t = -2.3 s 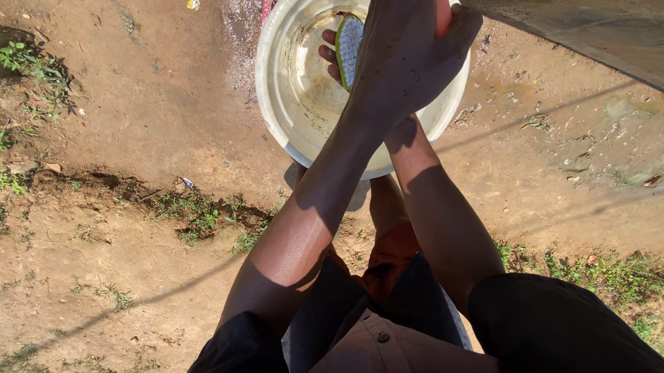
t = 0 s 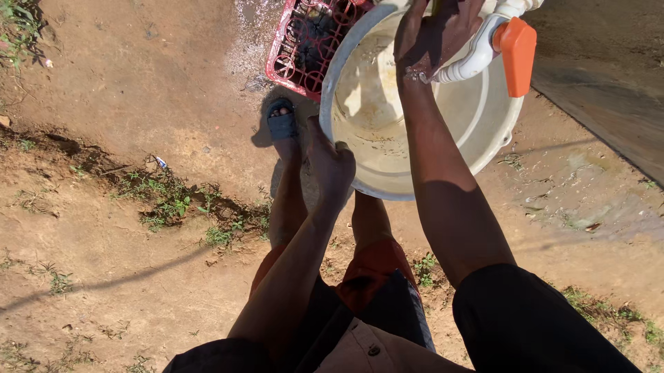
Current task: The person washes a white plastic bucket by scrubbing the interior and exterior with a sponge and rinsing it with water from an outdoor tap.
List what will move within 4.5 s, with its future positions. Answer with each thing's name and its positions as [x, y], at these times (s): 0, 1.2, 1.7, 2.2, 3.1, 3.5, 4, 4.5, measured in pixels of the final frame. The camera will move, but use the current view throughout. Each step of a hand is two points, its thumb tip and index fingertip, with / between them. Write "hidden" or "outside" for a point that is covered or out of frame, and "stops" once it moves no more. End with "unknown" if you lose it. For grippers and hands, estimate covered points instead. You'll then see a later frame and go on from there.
white plastic bucket: [415, 95] [430, 90] [417, 107] [444, 89] [430, 80] [434, 81] [427, 86] [433, 75]
green scrub brush with white bristles: hidden [357, 35] [435, 21] [380, 28] [350, 73] [369, 63] [342, 114] [354, 59]
left hand: [338, 145]/[326, 113] [341, 143]/[323, 123] [330, 108]/[315, 69] [346, 106]/[333, 54] [338, 133]/[307, 105] [350, 57]/[350, 39] [324, 65]/[319, 39] [322, 70]/[320, 49]

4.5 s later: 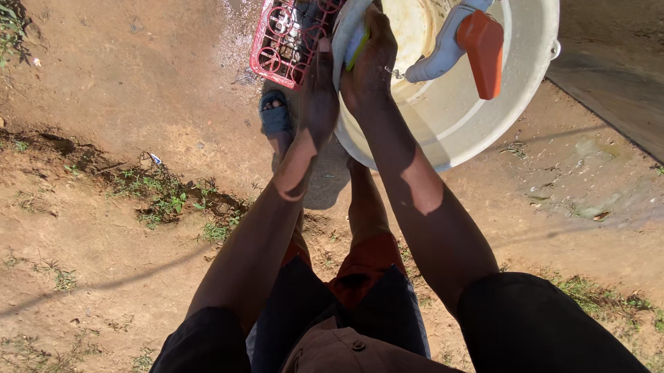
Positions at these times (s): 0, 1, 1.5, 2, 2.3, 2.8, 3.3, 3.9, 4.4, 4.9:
white plastic bucket: [441, 60] [447, 60] [445, 73] [454, 57] [438, 87] [476, 72] [454, 49] [460, 57] [448, 69] [442, 70]
green scrub brush with white bristles: [358, 46] [367, 50] [371, 53] [373, 31] [366, 67] [398, 55] hidden hidden [366, 74] hidden
left hand: [326, 58]/[323, 36] [337, 31]/[332, 8] [345, 36]/[350, 17] [352, 50]/[348, 22] [328, 104]/[343, 83] [391, 81]/[375, 44] [351, 45]/[338, 29] [368, 10]/outside [340, 128]/[340, 105] [346, 75]/[318, 50]
right hand: [370, 28]/[351, 16] [359, 69]/[337, 66] [374, 46]/[360, 38] [384, 12]/outside [378, 23]/[355, 23] [409, 54]/[393, 46] [355, 53]/[341, 57] [369, 40]/[355, 39] [370, 58]/[356, 46] [354, 84]/[341, 76]

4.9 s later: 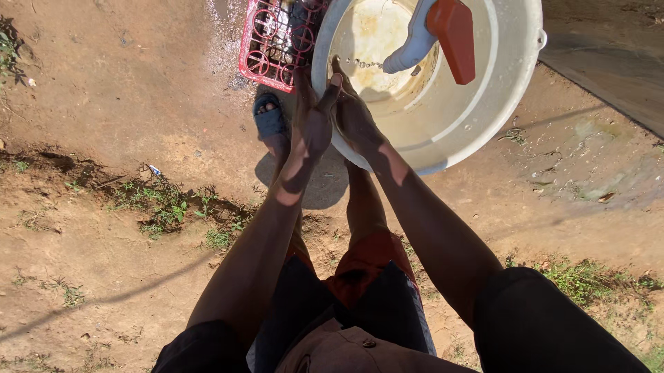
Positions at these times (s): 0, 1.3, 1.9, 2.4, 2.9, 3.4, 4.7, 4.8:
white plastic bucket: [423, 62] [441, 66] [396, 54] [431, 63] [424, 59] [441, 64] [421, 41] [404, 48]
green scrub brush with white bristles: hidden [360, 64] hidden hidden [339, 49] [359, 62] hidden hidden
left hand: [329, 73]/[300, 50] [346, 93]/[331, 80] [300, 33]/[283, 13] [333, 52]/[317, 24] [338, 85]/[312, 69] [355, 74]/[339, 66] [331, 51]/[313, 33] [314, 36]/[293, 9]
right hand: [340, 82]/[327, 75] [353, 44]/[334, 37] [314, 85]/[318, 79] [321, 75]/[325, 70] [333, 58]/[318, 58] [356, 54]/[342, 47] [330, 85]/[319, 65] [324, 85]/[315, 77]

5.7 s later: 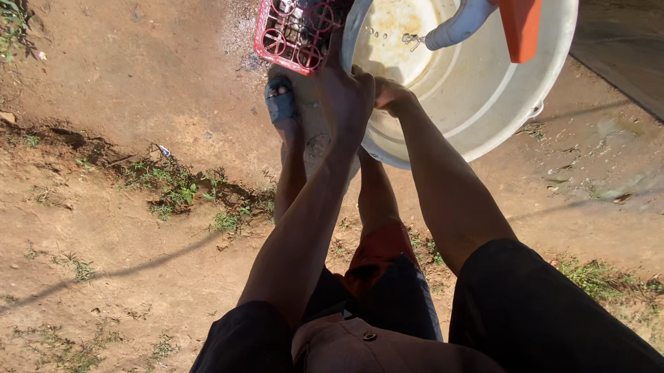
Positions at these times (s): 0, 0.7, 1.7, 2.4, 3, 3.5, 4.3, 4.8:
white plastic bucket: [451, 57] [452, 58] [462, 58] [440, 42] [436, 59] [449, 58] [441, 60] [437, 62]
green scrub brush with white bristles: hidden [360, 65] [369, 81] [346, 5] [368, 39] [352, 63] [352, 32] [346, 86]
left hand: [354, 74]/[341, 21] [355, 108]/[338, 75] [382, 7]/outside [343, 31]/[320, 5] [336, 87]/[310, 56] [349, 86]/[330, 45] [349, 22]/[350, 15] [350, 52]/[334, 34]
right hand: [366, 103]/[368, 98] [360, 53]/[349, 39] [367, 69]/[358, 67] [355, 46]/[339, 33] [363, 43]/[368, 30] [349, 57]/[359, 42] [348, 39]/[349, 27] [346, 76]/[345, 59]

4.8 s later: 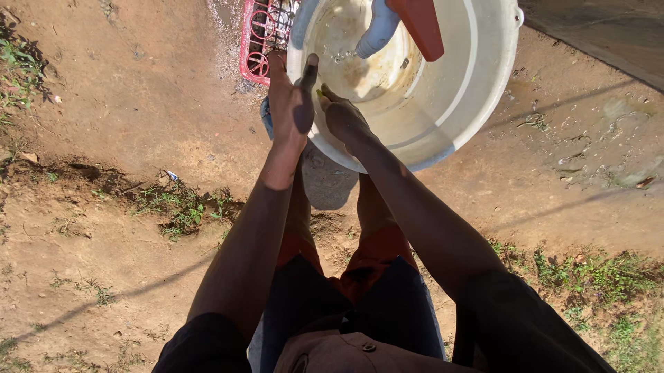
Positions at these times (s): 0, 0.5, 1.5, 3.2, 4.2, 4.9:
white plastic bucket: [399, 60] [408, 76] [359, 65] [348, 71] [328, 69] [333, 50]
green scrub brush with white bristles: [325, 95] [331, 40] hidden hidden hidden [337, 54]
left hand: [313, 63]/[298, 48] [326, 43]/[318, 24] unknown
right hand: [322, 86]/[321, 71] [327, 74]/[322, 65] [407, 110]/[410, 80] [414, 112]/[406, 76] [379, 93]/[362, 61] [333, 46]/[320, 23]

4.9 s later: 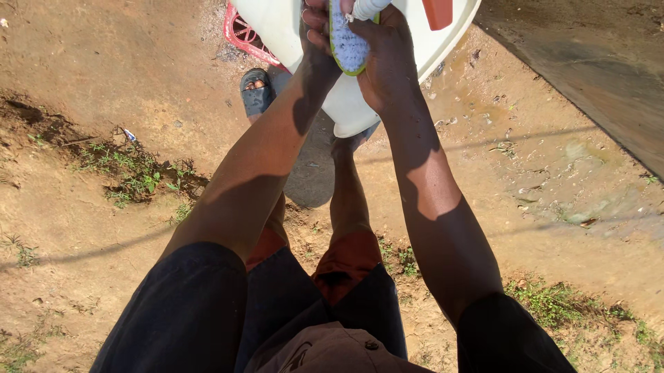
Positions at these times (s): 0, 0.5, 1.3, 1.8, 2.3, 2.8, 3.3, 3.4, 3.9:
green scrub brush with white bristles: [350, 33] [325, 21] [346, 32] [336, 30] [349, 12] [351, 17] [351, 31] [354, 30] [344, 15]
left hand: outside [302, 16]/[290, 19] [321, 9]/[319, 12] [318, 31]/[307, 38] [316, 35]/[313, 16] outside [319, 14]/outside [316, 19]/[323, 1] [310, 33]/[319, 20]
right hand: [354, 19]/outside outside [340, 21]/[332, 0] [335, 12]/[315, 9] [321, 39]/[329, 4] outside/[330, 8] [332, 18]/[332, 15] [339, 8]/[333, 20] outside

